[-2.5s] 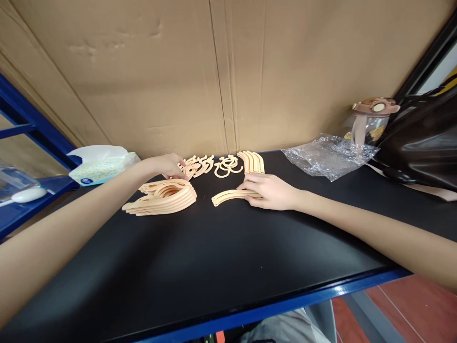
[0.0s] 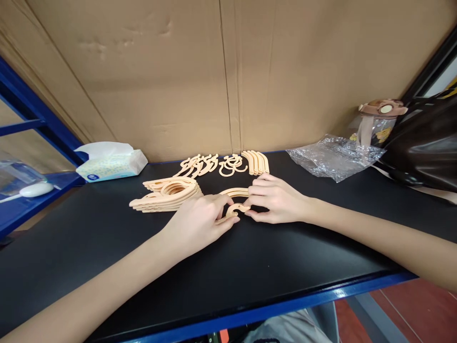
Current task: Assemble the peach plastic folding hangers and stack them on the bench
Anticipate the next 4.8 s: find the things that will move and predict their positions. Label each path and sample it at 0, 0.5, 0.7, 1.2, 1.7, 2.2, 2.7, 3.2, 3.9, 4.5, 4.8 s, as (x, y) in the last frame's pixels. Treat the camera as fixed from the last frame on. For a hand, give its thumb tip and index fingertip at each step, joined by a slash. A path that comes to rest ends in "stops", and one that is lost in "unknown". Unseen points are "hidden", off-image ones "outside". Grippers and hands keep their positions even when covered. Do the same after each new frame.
peach hanger hook: hidden hidden hidden hidden (233, 161) (228, 162) (232, 177) (232, 196) (236, 197) (246, 196) (258, 203)
left hand: (236, 216)/(226, 215) (236, 215)/(237, 210) (235, 213)/(237, 208) (234, 211)/(236, 206) (227, 205)/(234, 205) (223, 204)/(233, 206) (226, 203)/(232, 190) (222, 196)/(228, 166) (220, 190)/(228, 179) (228, 199)/(226, 194) (240, 215)/(232, 210)
right hand: (246, 211)/(250, 209) (246, 210)/(248, 206) (247, 202)/(249, 200) (249, 182)/(250, 182) (236, 165)/(236, 165) (229, 162)/(231, 165) (237, 177)/(241, 180) (250, 203)/(252, 202) (252, 197)/(254, 197) (259, 185)/(251, 188) (253, 197)/(244, 197)

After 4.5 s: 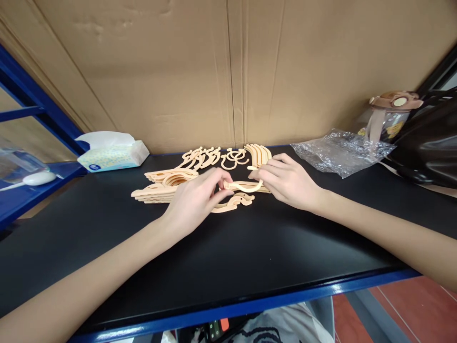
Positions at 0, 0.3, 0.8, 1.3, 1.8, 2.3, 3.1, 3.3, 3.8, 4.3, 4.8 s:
peach hanger hook: (248, 189) (261, 196) (253, 171) (261, 168) (255, 177) (260, 168) (257, 173) (255, 163) stops
peach curved hanger arm: (246, 187) (246, 187) (246, 187) (246, 187) (243, 188) (244, 186) (220, 190) (237, 190) (236, 195) stops
left hand: (230, 190)/(228, 185) (242, 207)/(234, 202) (243, 202)/(230, 200) (225, 187)/(224, 189) (226, 192)/(218, 191) (221, 176)/(218, 178) (229, 176)/(237, 178) (235, 193)/(239, 187) (232, 201)/(247, 183) (237, 200)/(247, 184) (240, 202)/(247, 186)
right hand: (263, 177)/(254, 180) (256, 189)/(247, 189) (254, 193)/(240, 191) (262, 169)/(257, 171) (256, 177)/(250, 181) (262, 166)/(256, 170) (257, 176)/(252, 180) (254, 182)/(250, 184) stops

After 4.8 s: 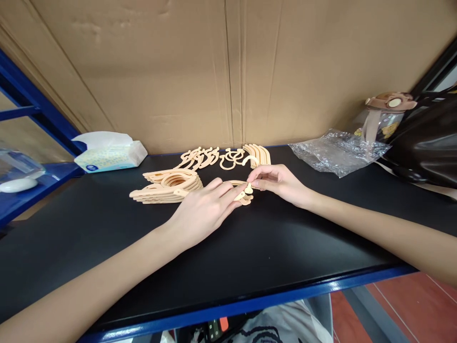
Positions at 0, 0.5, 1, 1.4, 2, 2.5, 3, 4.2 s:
peach hanger hook: (253, 162) (252, 166) (248, 169) (251, 168) (253, 166) (246, 161) (231, 166) (225, 164)
peach curved hanger arm: (238, 197) (237, 201) (216, 198) (217, 198) (214, 199) (216, 197) (218, 212) (212, 211)
peach curved hanger arm: (238, 183) (238, 183) (238, 183) (238, 183) (238, 183) (246, 184) (246, 183) (250, 186)
left hand: (240, 202)/(247, 186) (239, 205)/(249, 191) (240, 210)/(250, 199) (240, 211)/(246, 205) (238, 204)/(241, 195) (236, 190)/(234, 196) (241, 190)/(238, 191) (231, 180)/(236, 179)
right hand: (251, 184)/(250, 185) (252, 188)/(246, 188) (252, 193)/(246, 192) (251, 192)/(246, 192) (248, 189)/(244, 188) (257, 183)/(254, 168) (253, 189)/(244, 182) (248, 191)/(249, 190)

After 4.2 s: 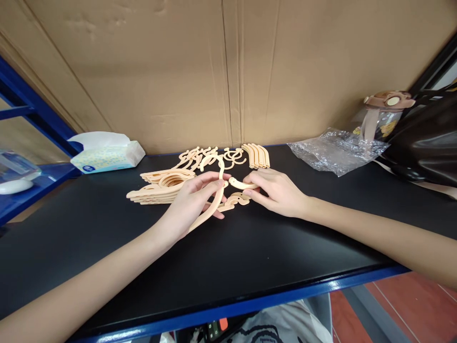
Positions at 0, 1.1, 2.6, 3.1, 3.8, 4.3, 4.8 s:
peach hanger hook: (221, 164) (228, 165) (229, 166) (234, 171) stops
peach curved hanger arm: (247, 186) (247, 193) (247, 194) (249, 192) (249, 197) (250, 200) (250, 202)
left hand: (228, 180)/(233, 179) (235, 187)/(232, 193) (233, 186)/(240, 194) (236, 192)/(243, 193) (236, 191)/(235, 199) stops
right hand: (246, 191)/(246, 190) (245, 197)/(245, 192) (243, 199)/(246, 192) (243, 199)/(245, 189) (245, 204)/(249, 196) (245, 207)/(250, 198) (245, 208)/(254, 200)

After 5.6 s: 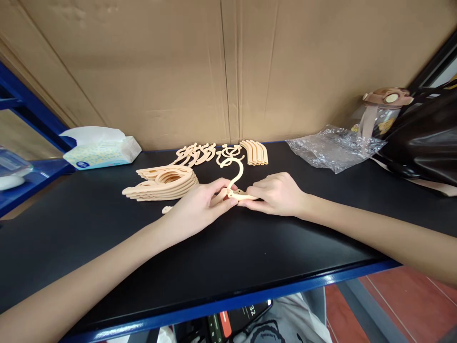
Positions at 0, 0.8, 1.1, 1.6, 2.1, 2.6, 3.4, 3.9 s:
peach hanger end piece with clip: (226, 202) (226, 202) (226, 202) (226, 202) (226, 202) (226, 202) (226, 202) (235, 195)
peach hanger hook: (240, 166) (241, 168) (244, 168) (248, 174) (241, 168) (238, 167) (243, 175) (245, 179)
peach curved hanger arm: (204, 204) (202, 203) (202, 200) (200, 203) (198, 204) (235, 202) (249, 204) (252, 204)
peach curved hanger arm: (250, 197) (251, 197) (251, 196) (254, 199) (248, 171) (247, 164) (244, 168) (245, 175)
left hand: (238, 199)/(237, 196) (236, 197)/(235, 194) (237, 198)/(234, 198) (235, 205)/(228, 208) (235, 199)/(227, 201) (239, 210)/(240, 194) (230, 212)/(236, 210) (237, 214)/(235, 210)
right hand: (241, 203)/(254, 198) (241, 203)/(255, 199) (242, 203)/(257, 201) (242, 208)/(256, 199) (244, 195)/(241, 181) (252, 174)/(251, 180) (260, 176)/(253, 180) (260, 177)/(256, 183)

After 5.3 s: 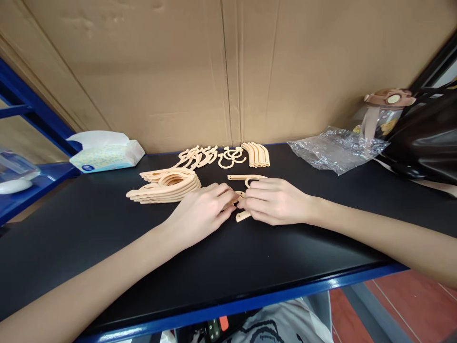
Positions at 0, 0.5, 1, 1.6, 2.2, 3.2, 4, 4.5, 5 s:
peach hanger end piece with clip: (236, 198) (230, 194) (224, 201) (225, 200) (224, 202) (229, 203) stops
peach hanger hook: (247, 181) (253, 183) (261, 159) (255, 166) (252, 166) (248, 164) (249, 165) (247, 169) (246, 171)
peach curved hanger arm: (248, 213) (250, 215) (256, 201) (261, 190) (260, 191) (253, 192) (255, 196) stops
peach curved hanger arm: (251, 177) (259, 180) (269, 152) (264, 156) (262, 156) (257, 153) (258, 151) (256, 157) (256, 160)
left hand: (233, 205)/(235, 202) (228, 198)/(231, 192) (215, 190)/(227, 182) (237, 198)/(214, 202) (235, 198)/(212, 210) (229, 191)/(219, 206) (240, 206)/(223, 210) (237, 207)/(217, 207) (237, 206)/(216, 205)
right hand: (247, 209)/(250, 208) (242, 219)/(252, 212) (242, 210)/(252, 206) (245, 195)/(253, 193) (248, 195)/(250, 194) (244, 198)/(244, 192) (246, 199)/(240, 193) (244, 203)/(240, 196) (244, 203)/(244, 199)

